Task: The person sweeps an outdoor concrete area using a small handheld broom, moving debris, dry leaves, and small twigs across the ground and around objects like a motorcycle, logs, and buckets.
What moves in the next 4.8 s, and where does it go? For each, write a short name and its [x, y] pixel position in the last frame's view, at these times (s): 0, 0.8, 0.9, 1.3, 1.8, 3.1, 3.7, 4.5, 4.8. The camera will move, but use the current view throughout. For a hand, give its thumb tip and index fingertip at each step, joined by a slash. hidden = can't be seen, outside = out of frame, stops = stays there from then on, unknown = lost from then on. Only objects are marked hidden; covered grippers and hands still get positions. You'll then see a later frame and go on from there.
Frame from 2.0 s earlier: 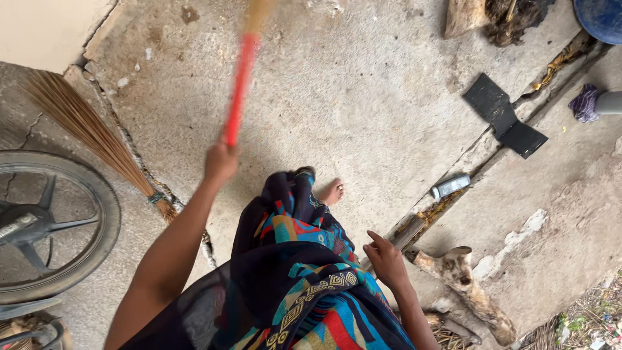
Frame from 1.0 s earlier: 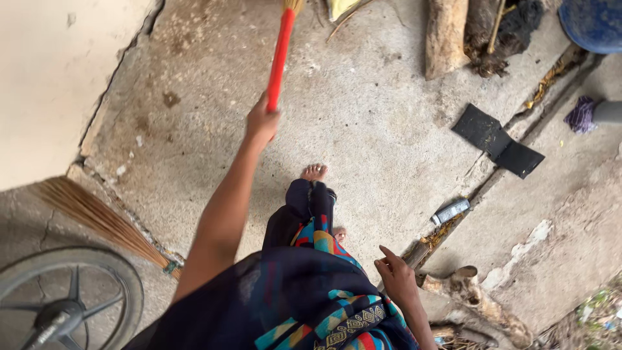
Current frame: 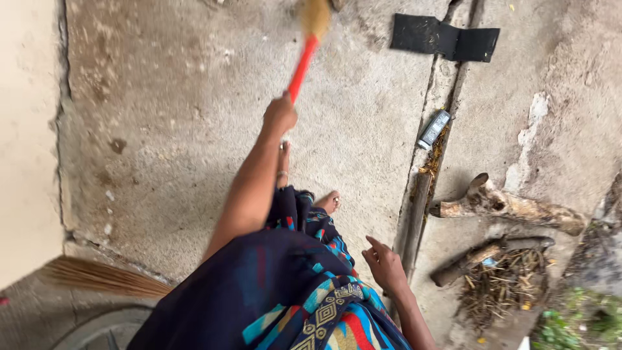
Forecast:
red-handled grass broom: [308, 51] [299, 99] [371, 142] [361, 146] [385, 181] [409, 259] [456, 204] [453, 41] outside
left hand: [290, 111]/[284, 94] [292, 164]/[290, 154] [331, 188]/[338, 169] [302, 226]/[298, 211] [354, 232]/[357, 213] [396, 249]/[397, 215] [421, 229]/[421, 196] [444, 126]/[444, 93] [453, 97]/[440, 71]
right hand: [365, 253]/[368, 238] [371, 268]/[374, 252] [372, 271]/[375, 255] [383, 273]/[386, 257] [385, 261]/[387, 254] [380, 344]/[393, 330] [403, 287]/[416, 279] [442, 127]/[447, 119] [475, 80]/[485, 76]

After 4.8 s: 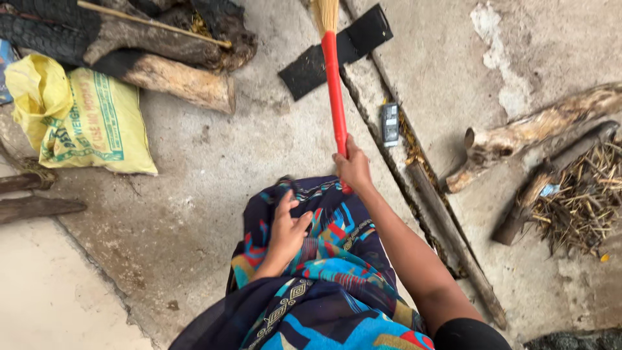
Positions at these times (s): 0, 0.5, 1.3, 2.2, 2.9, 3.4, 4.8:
red-handled grass broom: [330, 53] [502, 73] [414, 140] [457, 215] [449, 118] [514, 134] outside
left hand: [311, 215]/[292, 192] [355, 175]/[335, 152] [391, 165]/[381, 134] [349, 139]/[352, 107] [420, 168]/[431, 136] [456, 163]/[463, 131] outside
right hand: [337, 156]/[349, 136] [451, 120]/[452, 118] [406, 208]/[409, 201] [406, 221]/[405, 223] [399, 201]/[416, 189] [458, 224]/[478, 209] [536, 90]/[537, 86]

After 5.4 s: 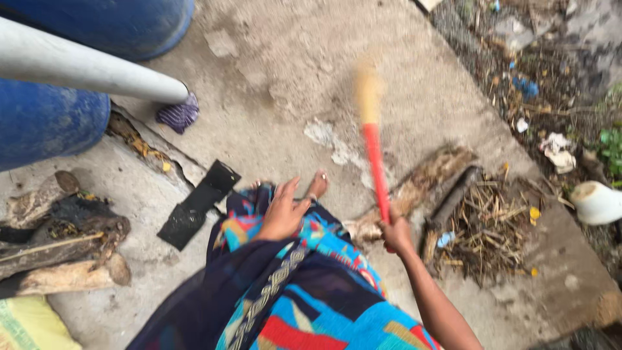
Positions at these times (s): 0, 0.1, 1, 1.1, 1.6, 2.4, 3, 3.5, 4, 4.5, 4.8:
red-handled grass broom: [370, 136] [336, 163] [238, 88] [244, 63] [398, 33] [432, 40] [468, 131] [370, 196] [480, 147] [432, 236] [473, 249]
left hand: [306, 203]/[296, 178] [318, 198]/[308, 173] [310, 87]/[299, 59] [298, 78]/[290, 54] [301, 66]/[292, 45] [340, 90]/[336, 66] [394, 139]/[398, 123] [393, 135]/[405, 119] [386, 134]/[402, 123] [395, 166]/[408, 159] [406, 201]/[421, 195]
right hand: [382, 220]/[385, 207] [378, 239]/[382, 222] [313, 138]/[313, 133] [306, 118]/[307, 115] [363, 95]/[368, 100] [407, 118]/[421, 106] [409, 182]/[420, 181] [351, 205]/[349, 207] [377, 192]/[399, 196] [399, 243]/[398, 243] [386, 283]/[395, 285]

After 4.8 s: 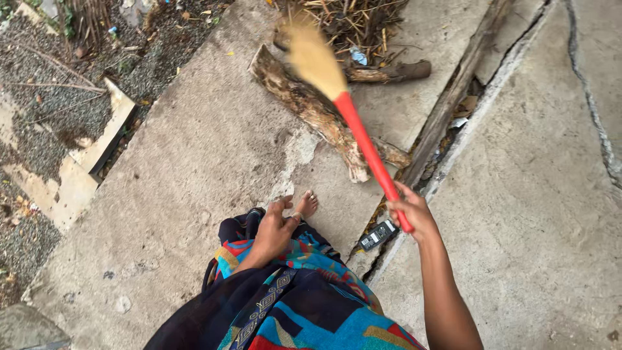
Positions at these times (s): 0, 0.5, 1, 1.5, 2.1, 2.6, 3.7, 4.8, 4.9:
red-handled grass broom: [345, 105] [371, 138] [297, 184] [418, 204] [451, 255] [513, 262] outside outside outside
left hand: [296, 218]/[290, 197] [319, 223]/[315, 201] [310, 213]/[311, 197] [314, 216]/[319, 198] [395, 263]/[401, 250] [434, 245]/[439, 234] [546, 155]/[539, 150] outside outside
right hand: [388, 203]/[392, 182] [390, 202]/[389, 190] [322, 260]/[321, 248] [389, 322]/[411, 303] [413, 287]/[417, 284] [456, 343]/[471, 333] [561, 320]/[579, 321] outside outside

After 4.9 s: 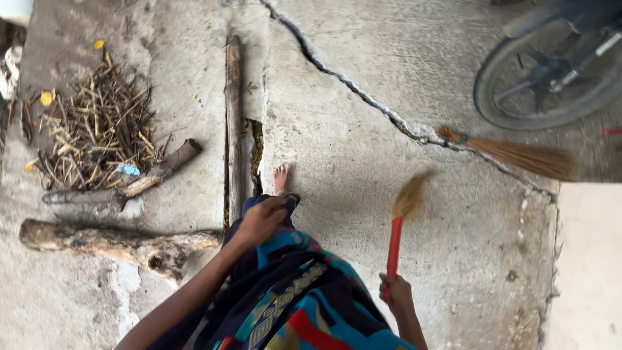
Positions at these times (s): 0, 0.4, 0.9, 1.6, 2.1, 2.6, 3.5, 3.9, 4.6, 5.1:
red-handled grass broom: [397, 225] [279, 125] [424, 67] outside [267, 38] outside outside [180, 32] outside outside
left hand: [281, 214]/[281, 203] [300, 138]/[299, 131] [299, 68]/[297, 64] [328, 2]/[319, 4] [306, 3]/[298, 6] outside/[233, 3] outside [245, 1]/[242, 11] [250, 20]/[248, 29] [240, 3]/[238, 12]
right hand: [376, 272]/[377, 272] [326, 194]/[327, 177] [423, 121]/[429, 119] [365, 30]/[358, 18] [351, 20]/[340, 26] outside outside [243, 18]/[240, 22] [210, 2]/outside outside

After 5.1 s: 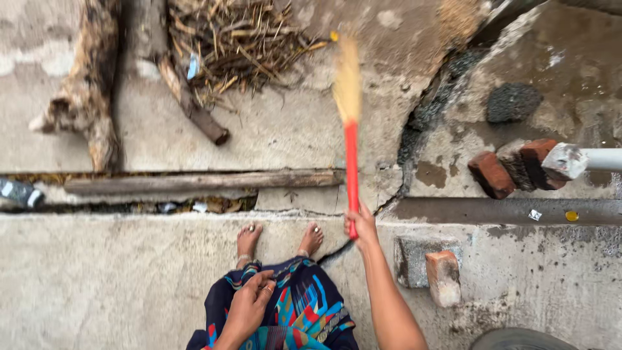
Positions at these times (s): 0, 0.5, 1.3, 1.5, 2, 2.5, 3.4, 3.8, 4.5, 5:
red-handled grass broom: [351, 130] [368, 176] [381, 328] outside outside outside outside outside outside outside
left hand: [271, 285]/[270, 273] [317, 297]/[316, 284] [324, 317]/[328, 300] [316, 327]/[321, 311] outside outside outside outside outside outside
right hand: [344, 212]/[355, 193] [392, 280]/[396, 256] outside outside outside outside outside outside outside outside

